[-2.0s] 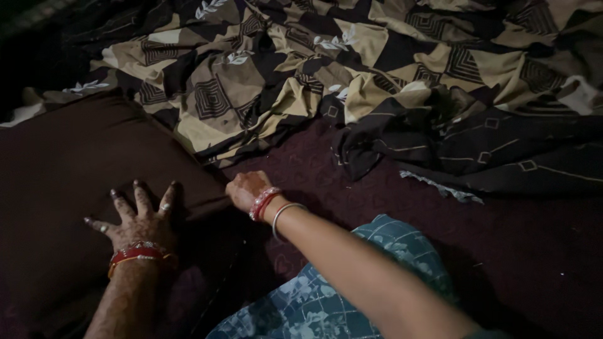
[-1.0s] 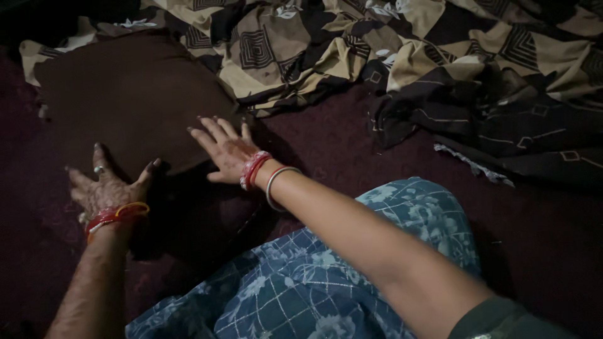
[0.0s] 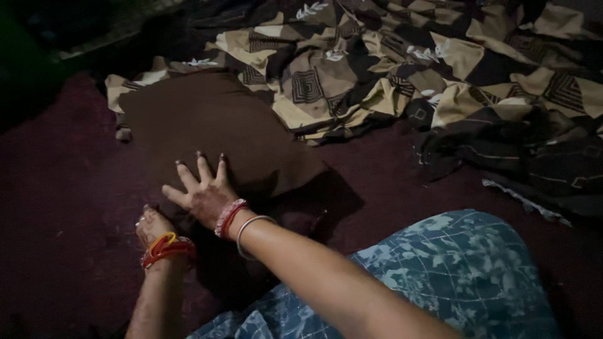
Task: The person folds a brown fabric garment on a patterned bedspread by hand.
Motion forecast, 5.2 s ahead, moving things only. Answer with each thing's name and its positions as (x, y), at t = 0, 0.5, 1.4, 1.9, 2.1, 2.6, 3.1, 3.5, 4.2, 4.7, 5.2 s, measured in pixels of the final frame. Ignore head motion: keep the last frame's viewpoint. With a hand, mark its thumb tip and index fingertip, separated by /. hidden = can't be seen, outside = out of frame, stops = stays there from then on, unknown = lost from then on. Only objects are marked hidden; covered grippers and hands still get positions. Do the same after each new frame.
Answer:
brown pillow in fabric cover: (212, 141) (214, 143) (199, 124) (184, 155) (186, 156) (188, 165) stops
left hand: (156, 209)/(160, 210) (204, 210)/(191, 196) (205, 175)/(181, 161) (177, 200)/(148, 187) (175, 211)/(143, 199) (125, 238)/(63, 220) (146, 252)/(130, 251) (166, 234)/(137, 193) (240, 211)/(245, 167) (250, 206)/(243, 168) (279, 197)/(286, 171)
right hand: (187, 197)/(164, 184) (191, 178)/(171, 168) (169, 134)/(142, 104) (188, 218)/(165, 176) (187, 202)/(175, 197) (184, 216)/(167, 192) (223, 213)/(195, 172) (271, 179)/(251, 155) (291, 158)/(280, 156) (300, 181)/(284, 180) (299, 182)/(291, 176)

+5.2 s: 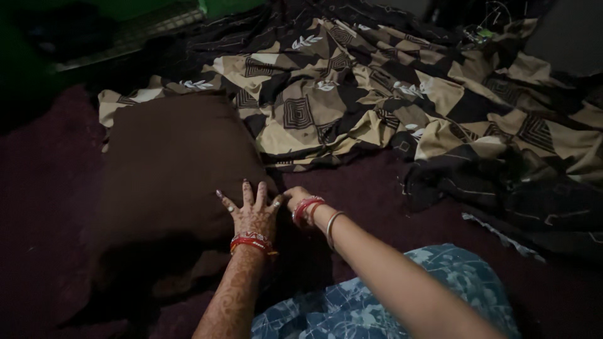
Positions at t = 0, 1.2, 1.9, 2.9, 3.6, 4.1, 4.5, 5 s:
brown pillow in fabric cover: (177, 186) (172, 181) (167, 189) (168, 189) (176, 195) (171, 175) (177, 170) (180, 176)
left hand: (272, 220)/(280, 194) (243, 211)/(248, 186) (242, 216)/(248, 188) (244, 219)/(248, 185) (249, 223)/(253, 197) (186, 203)/(180, 177) (185, 204)/(174, 179) (154, 191)/(143, 172)
right hand: (291, 203)/(284, 196) (252, 225)/(248, 220) (255, 221)/(257, 220) (273, 192)/(265, 187) (254, 191)/(261, 176) (191, 198)/(192, 175) (190, 207)/(190, 177) (162, 195)/(161, 170)

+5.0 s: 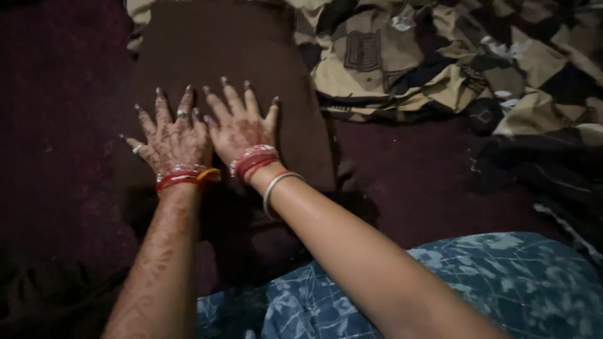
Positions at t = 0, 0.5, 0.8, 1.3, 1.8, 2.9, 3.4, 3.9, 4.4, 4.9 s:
brown pillow in fabric cover: (226, 104) (222, 104) (229, 100) (257, 99) (254, 83) (251, 88) (270, 118) (277, 139) stops
left hand: (200, 115)/(189, 89) (190, 118)/(162, 99) (166, 116)/(130, 112) (286, 145)/(247, 143) (234, 113)/(194, 115) (202, 106)/(142, 81) (236, 142)/(148, 139) (247, 103)/(240, 69) (217, 88)/(196, 63) (203, 100)/(166, 63)
right hand: (209, 122)/(210, 91) (237, 116)/(257, 87) (251, 101)/(283, 78) (247, 123)/(267, 88) (248, 132)/(256, 88) (266, 127)/(252, 101) (317, 174)/(305, 156) (257, 98)/(263, 74) (312, 101)/(328, 85) (330, 97)/(353, 83)

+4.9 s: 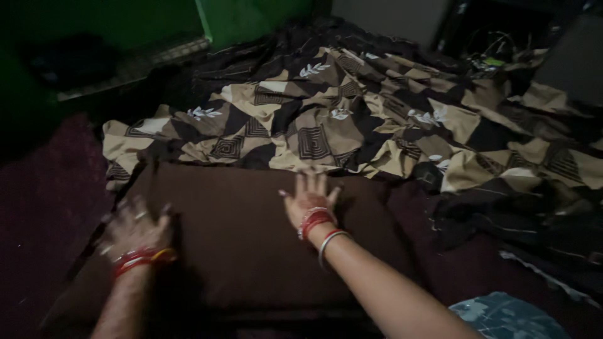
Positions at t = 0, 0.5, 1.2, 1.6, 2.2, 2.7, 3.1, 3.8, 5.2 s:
left hand: (173, 219)/(137, 195) (199, 192)/(198, 173) (175, 183)/(170, 165) (181, 195)/(161, 180) (262, 213)/(239, 190) (315, 267)/(309, 211) (321, 234)/(317, 208) (214, 240)/(208, 214) (204, 182)/(203, 165)
right hand: (285, 193)/(304, 175) (202, 192)/(213, 172) (225, 174)/(237, 166) (270, 183)/(282, 172) (295, 201)/(308, 187) (318, 217)/(332, 197) (333, 226)/(355, 209) (222, 260)/(242, 225) (249, 180)/(256, 169)

